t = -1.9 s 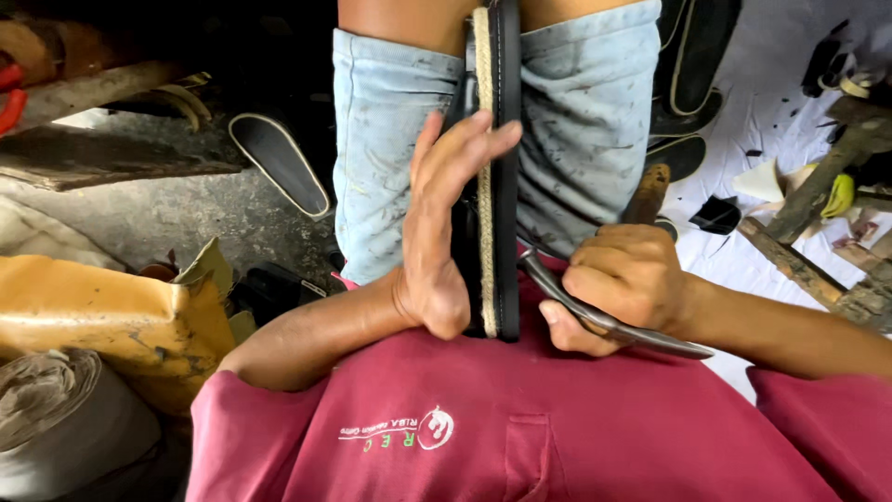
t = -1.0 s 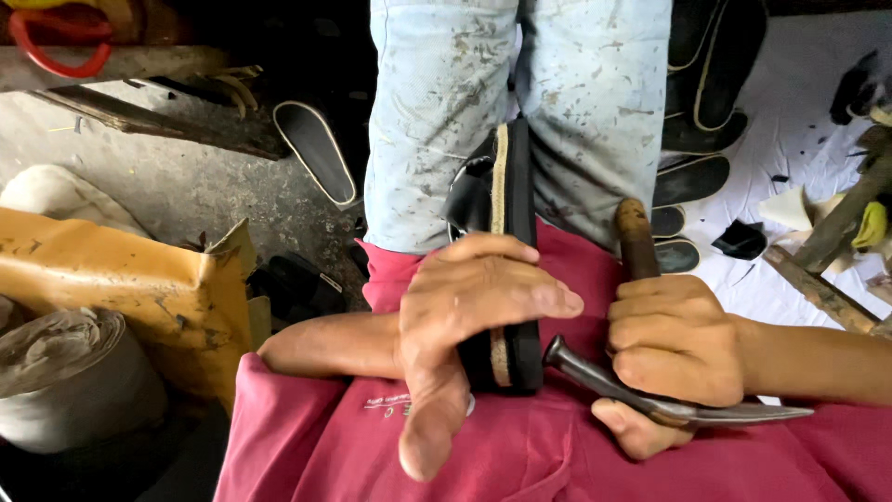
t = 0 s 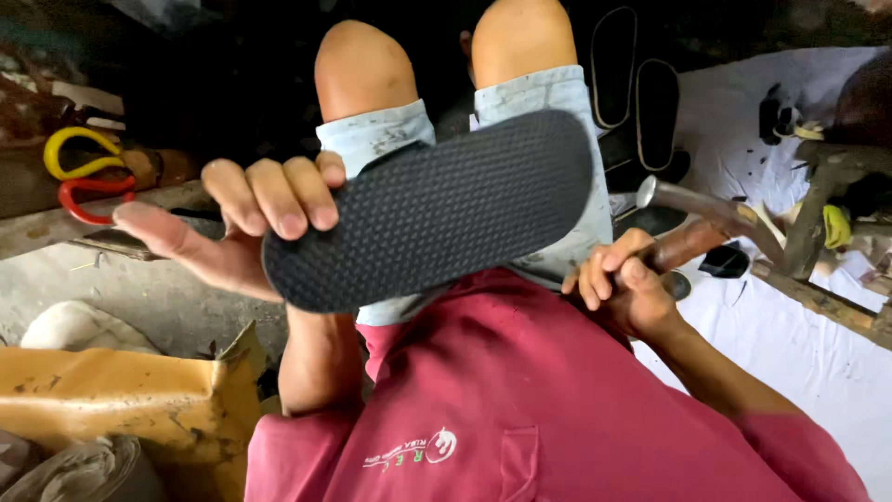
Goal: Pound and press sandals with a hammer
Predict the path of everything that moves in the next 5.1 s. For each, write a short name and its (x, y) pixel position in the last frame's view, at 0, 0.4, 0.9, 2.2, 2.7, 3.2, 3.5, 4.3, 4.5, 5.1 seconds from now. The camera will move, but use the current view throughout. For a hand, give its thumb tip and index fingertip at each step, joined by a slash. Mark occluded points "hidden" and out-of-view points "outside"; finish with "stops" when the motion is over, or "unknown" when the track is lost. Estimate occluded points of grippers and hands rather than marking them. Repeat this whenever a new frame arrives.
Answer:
black cross-strap sandal: (432, 212) (480, 176) (591, 169) (501, 145) (480, 138) (492, 173) (486, 171) (455, 140) stops
wooden-handled cobbler's hammer: (694, 237) (649, 195) (577, 290) (569, 279) (633, 165) (716, 193) (694, 152) (849, 262) (619, 120) (604, 142)
left hand: (145, 223)/(271, 226) (444, 270)/(397, 179) (518, 217)/(534, 164) (459, 150)/(436, 94) (420, 201)/(430, 101) (422, 216)/(415, 132) (447, 156)/(438, 101) (407, 130)/(418, 88) (417, 127)/(421, 89) (421, 141)/(414, 111)
right hand: (620, 270)/(608, 272) (615, 239)/(592, 242) (739, 88)/(704, 83) (572, 307)/(605, 305) (595, 198)/(631, 180) (633, 202)/(661, 177) (641, 202)/(643, 188) (696, 257)/(687, 250) (617, 185)/(645, 174) (600, 169)/(619, 171)

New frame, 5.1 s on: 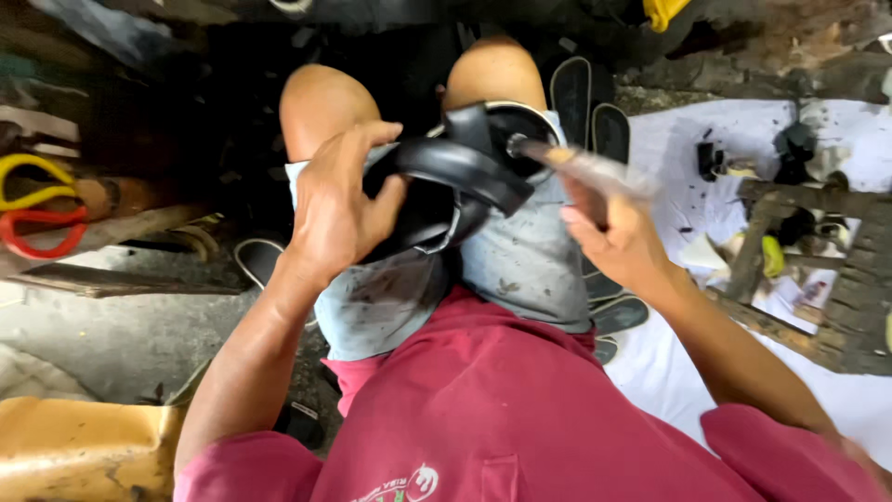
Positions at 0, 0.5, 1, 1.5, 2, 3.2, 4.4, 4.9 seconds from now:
black cross-strap sandal: (446, 181) (468, 204) (448, 269) (447, 269) (438, 267) (459, 278) (460, 289) (448, 278)
wooden-handled cobbler's hammer: (585, 184) (660, 276) (596, 336) (552, 334) (655, 346) (601, 368) (558, 335) (535, 276)
left hand: (410, 177)/(404, 150) (458, 225)/(458, 225) (415, 259)/(444, 278) (419, 262)/(446, 275) (408, 257)/(439, 267) (455, 289)/(452, 305) (419, 286)/(447, 306) (411, 284)/(442, 304)
right hand: (576, 205)/(593, 207) (608, 301)/(601, 277) (558, 362)/(565, 350) (545, 360)/(547, 328) (545, 342)/(554, 328) (581, 389)/(587, 348) (538, 335)/(548, 322) (524, 285)/(546, 285)

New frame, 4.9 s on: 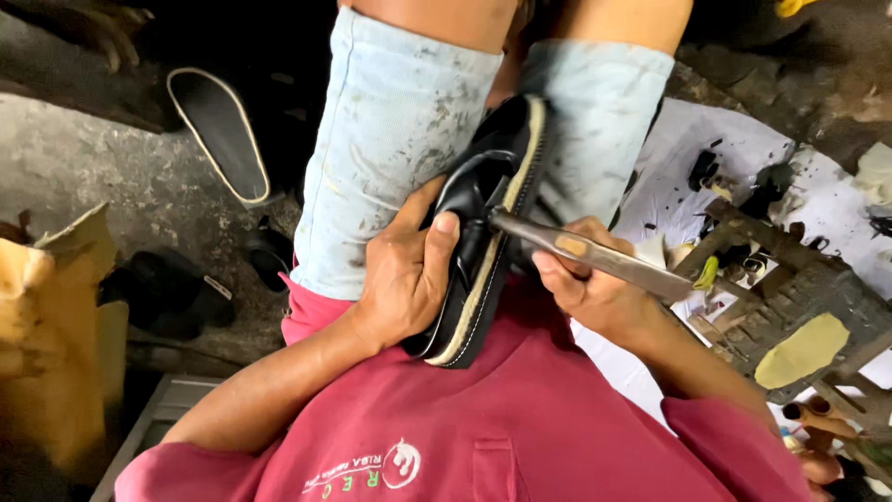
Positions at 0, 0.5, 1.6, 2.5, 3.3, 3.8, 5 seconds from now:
black cross-strap sandal: (485, 230) (486, 224) (529, 209) (542, 166) (537, 155) (526, 212) (586, 170)
wooden-handled cobbler's hammer: (576, 257) (744, 220) (728, 355) (669, 234) (621, 230) (671, 275) (752, 230)
left hand: (443, 225)/(461, 255) (441, 229)/(458, 255) (567, 142)/(572, 122) (581, 122)/(569, 84) (562, 124)/(558, 86) (563, 158)/(565, 136) (596, 211)/(622, 109)
right hand: (562, 264)/(580, 269) (600, 220)/(599, 233) (647, 323)/(648, 322) (640, 240)/(637, 232) (604, 238)/(618, 247) (651, 264)/(651, 269) (715, 234)/(722, 211)

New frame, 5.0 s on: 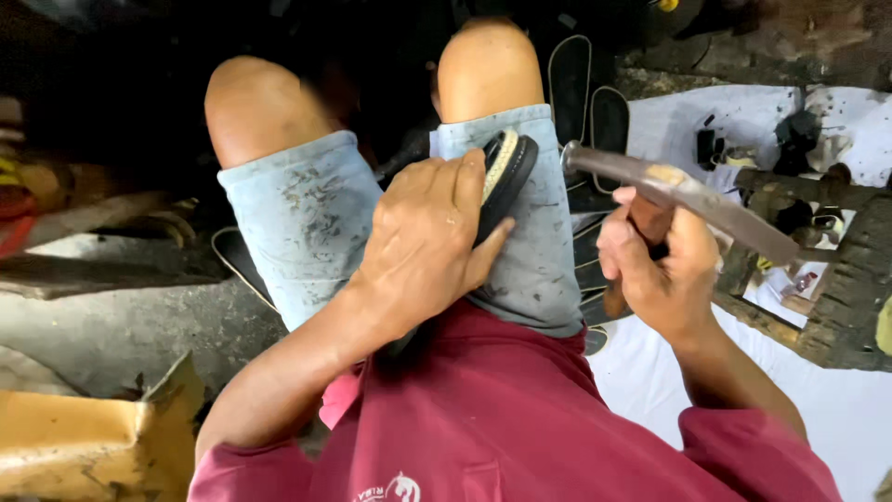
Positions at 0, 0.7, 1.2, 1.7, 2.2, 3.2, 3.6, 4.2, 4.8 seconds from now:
black cross-strap sandal: (481, 209) (459, 212) (480, 202) (501, 189) (489, 217) (451, 220) (429, 224) (421, 173) (403, 200)
wooden-handled cobbler's hammer: (652, 209) (642, 263) (623, 224) (654, 208) (679, 381) (619, 321) (564, 287) (598, 267) (613, 351)
left hand: (511, 238)/(481, 157) (515, 246)/(516, 181) (537, 240)/(520, 184) (533, 236)/(525, 184) (526, 273)/(517, 221) (493, 275)/(468, 237) (479, 275)/(442, 249) (381, 273)/(342, 218) (411, 281)/(361, 242)
right hand: (619, 224)/(624, 201) (598, 268)/(619, 251) (605, 229)/(626, 238) (615, 220)/(626, 225) (592, 353)/(602, 314) (552, 312)/(568, 292) (534, 293)/(553, 299) (561, 280)/(554, 270) (486, 323)/(499, 318)

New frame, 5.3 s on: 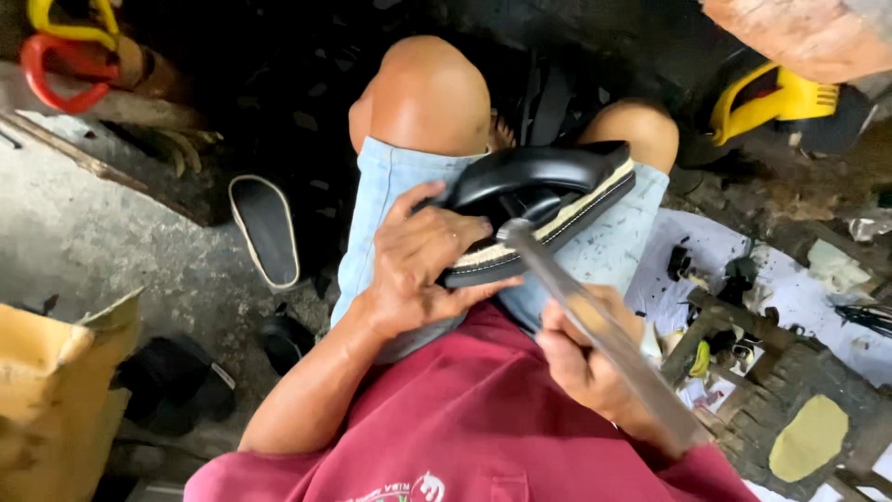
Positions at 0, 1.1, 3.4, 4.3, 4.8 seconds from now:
black cross-strap sandal: (530, 206) (548, 236) (504, 291) (507, 270) (486, 227)
wooden-handled cobbler's hammer: (588, 321) (662, 319) (592, 327) (564, 323) (555, 323)
left hand: (519, 274)/(494, 225) (550, 293)/(502, 250) (498, 322)/(492, 276) (528, 218)/(507, 228) (495, 193)/(477, 204)
right hand: (552, 327)/(557, 324) (633, 326)/(627, 323) (585, 344)/(601, 354) (573, 365)/(584, 362) unknown

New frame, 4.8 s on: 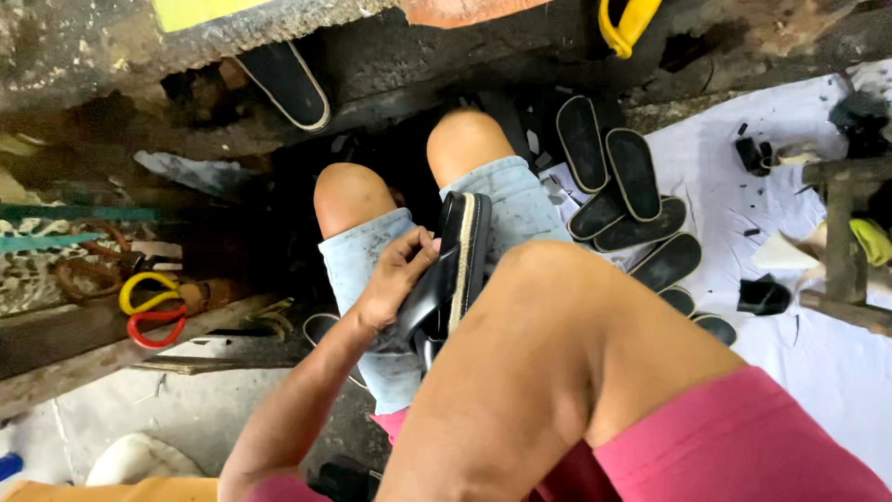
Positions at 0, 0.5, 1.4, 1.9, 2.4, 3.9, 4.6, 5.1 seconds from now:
black cross-strap sandal: (449, 272) (449, 298) (409, 293) (442, 303) (444, 297) (489, 247) (488, 240) (483, 240)
wooden-handled cobbler's hammer: (525, 324) (518, 327) (518, 303) (591, 283) (543, 280) (595, 264) (703, 336) (596, 253)
left hand: (437, 244)/(431, 259) (407, 240)/(432, 271) (387, 277)/(411, 267) (423, 283)/(435, 290) (431, 274)/(444, 286) (516, 279)/(482, 217) (520, 270)/(504, 213) (510, 263)/(494, 215)

